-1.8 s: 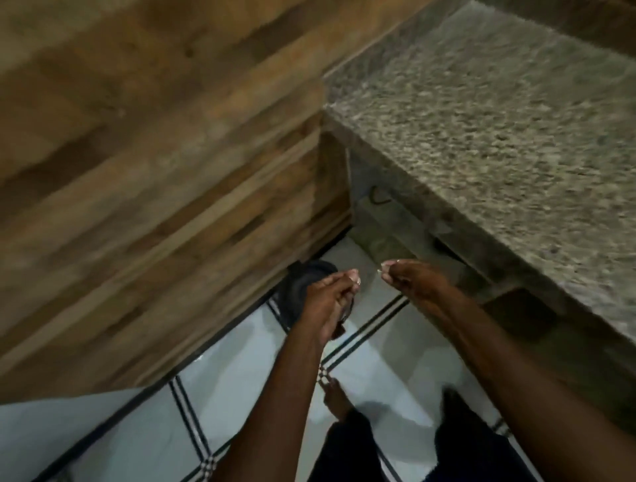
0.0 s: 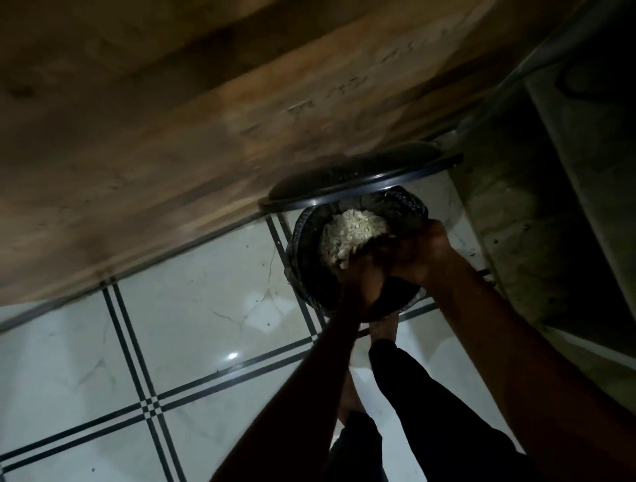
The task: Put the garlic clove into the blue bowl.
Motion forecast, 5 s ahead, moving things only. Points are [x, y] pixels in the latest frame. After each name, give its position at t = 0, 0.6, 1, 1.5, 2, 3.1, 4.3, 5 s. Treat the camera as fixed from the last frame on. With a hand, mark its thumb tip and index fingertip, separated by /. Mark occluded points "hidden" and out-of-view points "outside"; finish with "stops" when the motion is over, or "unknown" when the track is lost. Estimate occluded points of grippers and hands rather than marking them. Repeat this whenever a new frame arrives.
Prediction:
left hand: [377, 250]/[375, 252] outside unknown
right hand: [406, 226]/[387, 234] outside unknown

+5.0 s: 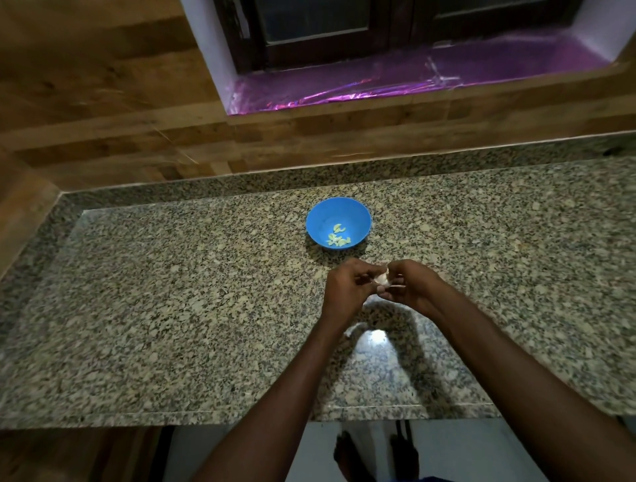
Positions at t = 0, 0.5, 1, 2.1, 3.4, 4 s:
garlic bulb: [382, 278] [379, 282] [366, 283] [357, 274] stops
garlic clove: hidden [392, 284] [412, 293] hidden [411, 298] [416, 299]
left hand: [383, 287]/[381, 268] [378, 288]/[379, 270] [365, 286]/[365, 275] [390, 316]/[387, 291] [397, 316]/[387, 301] [413, 299]/[414, 299]
right hand: [390, 281]/[380, 276] [393, 297]/[382, 282] [410, 299]/[413, 302] [418, 304]/[420, 300] [409, 304]/[413, 305] [416, 297]/[426, 305]

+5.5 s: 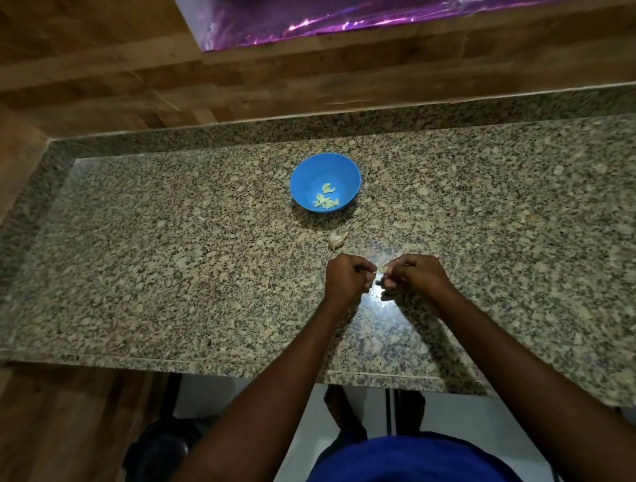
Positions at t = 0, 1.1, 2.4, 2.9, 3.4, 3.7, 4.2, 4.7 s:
garlic clove: [384, 270] [378, 272] [379, 264] [380, 269] [379, 325] [379, 325] [381, 283] [385, 274]
left hand: [367, 276]/[374, 274] [375, 268]/[375, 268] [378, 267]/[378, 259] [376, 270]/[377, 267] [364, 296]/[375, 293] [381, 328]/[380, 317] [375, 284]/[376, 284] [380, 277]/[379, 273]
right hand: [388, 275]/[390, 277] [387, 279]/[386, 276] [389, 266]/[388, 274] [387, 269]/[387, 276] [395, 275]/[389, 277] [389, 279]/[390, 282] [388, 285]/[385, 294] [393, 275]/[393, 278]

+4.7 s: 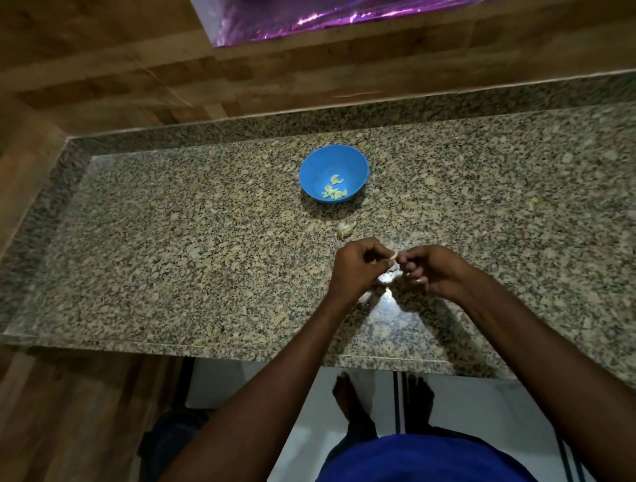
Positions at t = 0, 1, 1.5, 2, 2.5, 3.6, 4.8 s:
garlic clove: [394, 258] [391, 257] [393, 256] [392, 252] [387, 251] [383, 238] [383, 238]
bits of garlic skin: hidden hidden hidden hidden [391, 272] [391, 272] [435, 246]
left hand: [389, 261]/[387, 258] [385, 261]/[384, 258] [390, 255]/[391, 249] [390, 259]/[388, 250] [384, 258]/[391, 247] [375, 259]/[372, 250] [406, 265]/[408, 268]
right hand: [401, 261]/[401, 263] [395, 258]/[396, 261] [399, 261]/[393, 260] [396, 251]/[393, 260] [406, 264]/[409, 259] [400, 279]/[410, 268] [444, 248]/[434, 243]

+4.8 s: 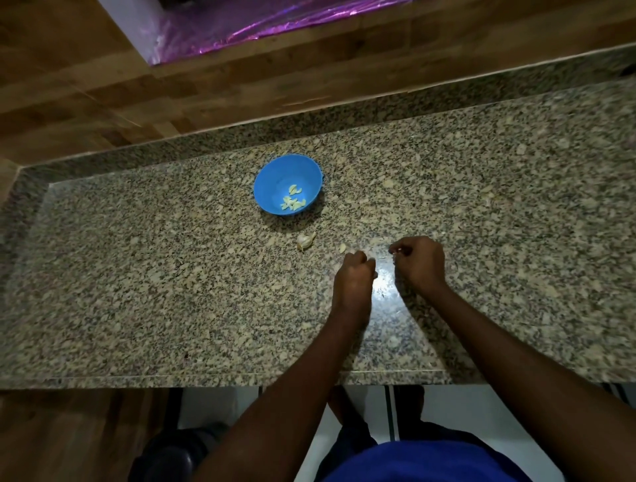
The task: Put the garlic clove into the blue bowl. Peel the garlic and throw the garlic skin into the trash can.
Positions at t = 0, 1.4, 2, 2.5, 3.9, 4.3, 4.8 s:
bits of garlic skin: [392, 252] outside outside outside hidden hidden hidden
left hand: [364, 275]/[366, 278] outside outside outside outside outside [324, 318]/[320, 300]
right hand: [401, 254]/[392, 249] outside outside [169, 481]/[176, 464] outside [95, 478]/[94, 481] [358, 304]/[358, 308]

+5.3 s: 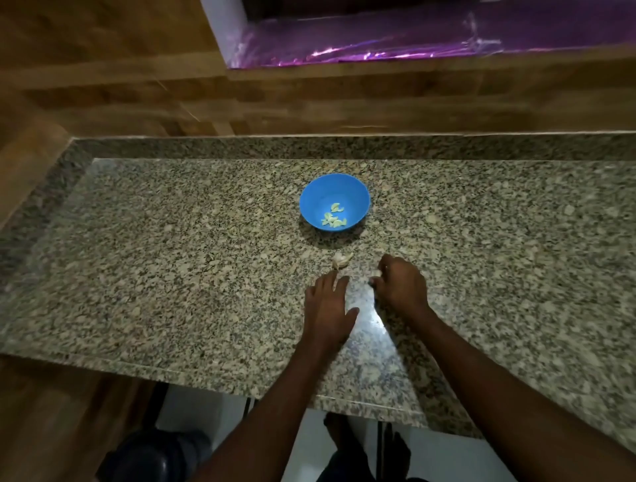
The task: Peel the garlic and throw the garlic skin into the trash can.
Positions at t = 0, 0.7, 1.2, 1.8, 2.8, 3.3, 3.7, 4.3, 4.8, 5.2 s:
garlic bulb: [341, 259] [341, 259] [351, 273] [382, 273] [400, 277] [378, 276] [360, 280] [352, 270] stops
garlic clove: [366, 245] [351, 207] hidden hidden hidden hidden hidden hidden hidden hidden
left hand: [359, 306]/[347, 276] [344, 285]/[335, 270] [348, 276]/[349, 268] [378, 279]/[376, 267] [397, 286]/[395, 270] [377, 283]/[376, 270] [360, 281]/[364, 271] [397, 297]/[395, 289] [381, 293]/[386, 291] [385, 295]/[387, 288]
right hand: [373, 278]/[383, 274] [347, 203]/[348, 206] [358, 267]/[359, 280] [392, 275]/[390, 276] [406, 287]/[397, 281] [400, 293]/[391, 283] [391, 295]/[387, 284] [396, 294]/[399, 290] [395, 295]/[396, 290] [390, 298]/[393, 298]

